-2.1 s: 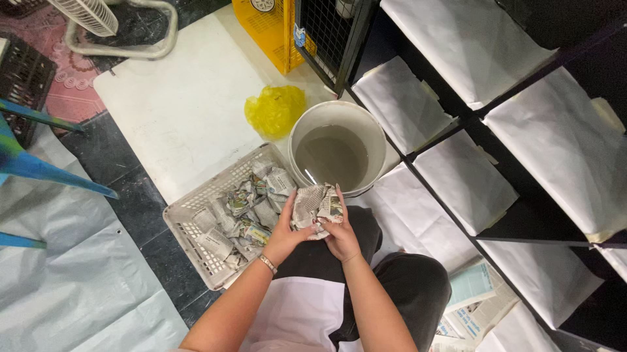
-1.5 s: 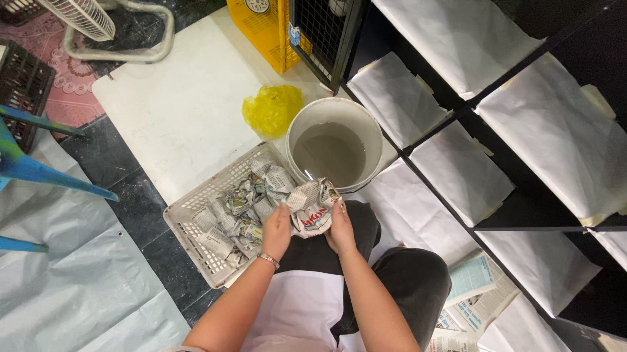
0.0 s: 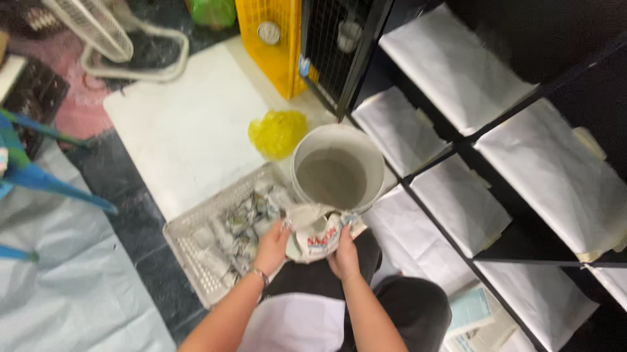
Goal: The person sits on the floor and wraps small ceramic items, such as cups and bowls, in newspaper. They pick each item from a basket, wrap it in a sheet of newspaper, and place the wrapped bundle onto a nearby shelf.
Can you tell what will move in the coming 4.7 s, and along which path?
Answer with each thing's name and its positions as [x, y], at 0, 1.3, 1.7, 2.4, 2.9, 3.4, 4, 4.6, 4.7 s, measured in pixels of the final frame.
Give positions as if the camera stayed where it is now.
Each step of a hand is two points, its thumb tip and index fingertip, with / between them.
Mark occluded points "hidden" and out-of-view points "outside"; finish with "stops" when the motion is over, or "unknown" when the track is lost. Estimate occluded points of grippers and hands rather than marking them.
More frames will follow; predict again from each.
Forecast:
newspaper sheet with red SAIGON masthead: [319, 233] [320, 239] [315, 238] [331, 271] [322, 272] [328, 271] [327, 264] [333, 257] [330, 258]
pale green ceramic cup: [293, 246] [268, 245] hidden hidden [266, 233] stops
left hand: [289, 228]/[288, 227] [262, 244]/[251, 245] [261, 227]/[263, 223] [310, 241]/[317, 231] [318, 239]/[318, 218] [327, 285]/[352, 266] [315, 300]/[344, 261] [290, 269]/[295, 268] [293, 258]/[299, 257]
right hand: [347, 225]/[330, 219] [349, 233]/[335, 227] [345, 231]/[332, 225] [361, 294]/[375, 261] [339, 318]/[347, 299] [345, 310]/[346, 301] [349, 333]/[343, 303] [358, 290]/[357, 284] [361, 282]/[358, 276]

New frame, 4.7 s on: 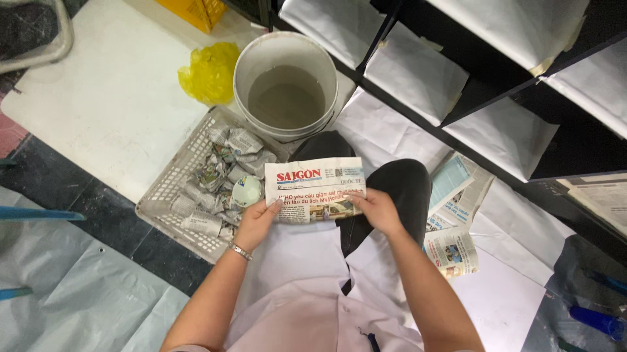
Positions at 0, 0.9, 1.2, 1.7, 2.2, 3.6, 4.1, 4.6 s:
newspaper sheet with red SAIGON masthead: [315, 190] [312, 194] [315, 199] [319, 205] [319, 206] [314, 201] [321, 201] [210, 175]
left hand: [280, 204]/[286, 201] [331, 206]/[320, 177] [336, 216]/[322, 179] [319, 219]/[298, 178] [297, 230]/[319, 213] [329, 233]/[319, 193] [319, 227]/[312, 193] [222, 199]/[227, 209]
right hand: [351, 199]/[347, 194] [344, 207]/[358, 192] [350, 203]/[363, 192] [352, 206]/[363, 188] [371, 220]/[375, 201] [335, 201]/[346, 183] [334, 210]/[343, 177] [367, 187]/[368, 167]

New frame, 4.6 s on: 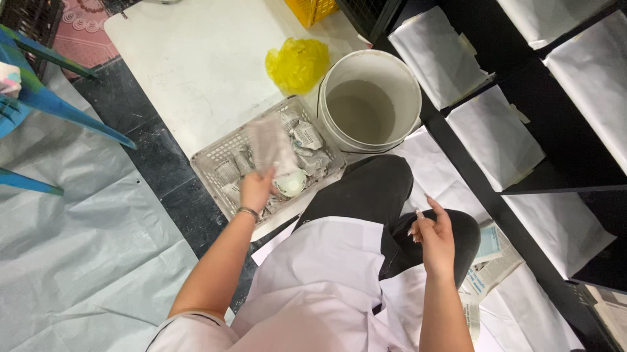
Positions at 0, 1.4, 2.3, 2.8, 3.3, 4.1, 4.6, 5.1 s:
newspaper sheet with red SAIGON masthead: [270, 145] [236, 162] [236, 162] [236, 162] [236, 162] hidden hidden [332, 126]
newspaper sheet with blue headline: [306, 135] [303, 139] [316, 166] [380, 207] [390, 207] [376, 201] [379, 197] [381, 192]
left hand: [273, 171]/[273, 183] [307, 147]/[294, 150] [300, 173]/[301, 171] [304, 174]/[313, 185] [250, 198]/[243, 190] [294, 132]/[291, 118] [298, 131]/[297, 117] [315, 147]/[323, 123]
right hand: [421, 217]/[427, 199] [327, 200]/[323, 188] [341, 190]/[356, 161] [376, 211]/[373, 201] [390, 214]/[386, 204] [362, 214]/[359, 203] unknown

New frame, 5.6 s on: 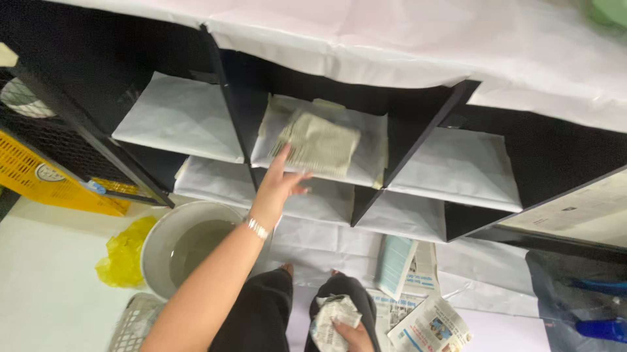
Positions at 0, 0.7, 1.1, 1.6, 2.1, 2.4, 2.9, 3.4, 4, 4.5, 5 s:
newspaper sheet with red SAIGON masthead: [318, 144] [327, 134] stops
newspaper sheet with blue headline: [334, 322] [323, 307] [299, 303] [306, 301] [304, 334] [304, 340] [305, 340] [324, 335] [316, 304] [326, 299] [319, 303]
left hand: [299, 177]/[288, 151] [312, 306]/[316, 295] [288, 305]/[293, 289] [286, 308]/[283, 281] [276, 309]/[294, 283] [281, 319]/[305, 304] [266, 307]/[291, 307] [319, 340]/[324, 306] [283, 301]/[289, 281] [273, 303]/[240, 288] [304, 312]/[285, 272]
right hand: [337, 324]/[330, 308] [332, 301]/[321, 295] [308, 300]/[315, 278] [324, 298]/[324, 278] [323, 312]/[319, 305] [321, 317]/[319, 318] [332, 314]/[323, 307] [325, 316]/[333, 298] [331, 304]/[317, 287] [355, 289]/[335, 274] [351, 290]/[324, 281]

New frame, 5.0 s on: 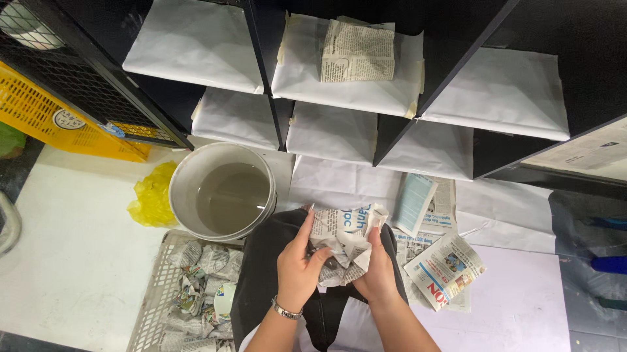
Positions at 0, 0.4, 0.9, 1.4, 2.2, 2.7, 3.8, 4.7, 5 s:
newspaper sheet with blue headline: [345, 242] [337, 243] [335, 245] [339, 251] [337, 250] [331, 263] [334, 238] [340, 264] [319, 261]
dark striped ceramic cup: hidden hidden hidden [335, 260] [335, 262] [315, 258] hidden [320, 277] [241, 274]
left hand: [331, 250]/[310, 213] [332, 256]/[314, 220] [321, 247]/[317, 228] [352, 271]/[334, 232] [328, 255]/[325, 234] [285, 228]/[297, 223] [343, 266]/[338, 246] [310, 281]/[297, 282] [229, 285]/[229, 279]
right hand: [376, 230]/[349, 222] [363, 234]/[338, 230] [351, 239]/[330, 232] [352, 249]/[338, 234] [352, 243]/[334, 234] [341, 249]/[332, 241] [358, 244]/[349, 238] [349, 243]/[340, 237] [334, 240]/[329, 233]

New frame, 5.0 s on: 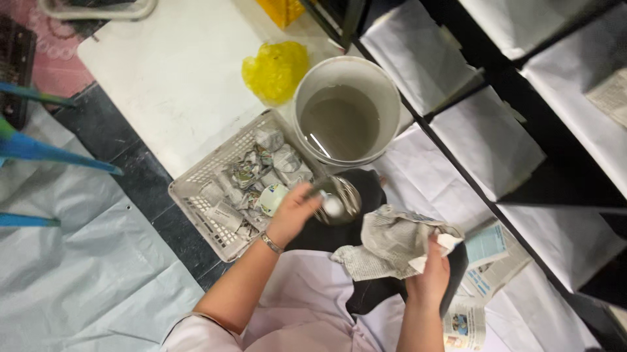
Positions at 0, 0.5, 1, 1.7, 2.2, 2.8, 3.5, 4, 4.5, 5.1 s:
newspaper sheet with blue headline: [400, 244] [415, 247] [417, 240] [396, 227] [419, 250] [406, 247] [434, 265] [423, 268] [423, 261] [427, 258]
left hand: [318, 202]/[320, 196] [271, 196]/[271, 196] [279, 202]/[279, 203] [306, 172]/[307, 175] [400, 214]/[406, 207] [398, 206]/[402, 211] [407, 284]/[428, 264] [402, 311]/[426, 284] [402, 297]/[438, 290] [398, 292]/[431, 290]
right hand: [432, 241]/[427, 230] [420, 251]/[437, 235] [422, 251]/[445, 226] [436, 224]/[427, 218] [466, 258]/[446, 238] [446, 269]/[459, 250] [463, 303]/[470, 289] [447, 318]/[449, 299] [430, 320]/[437, 299] [425, 319]/[431, 309]

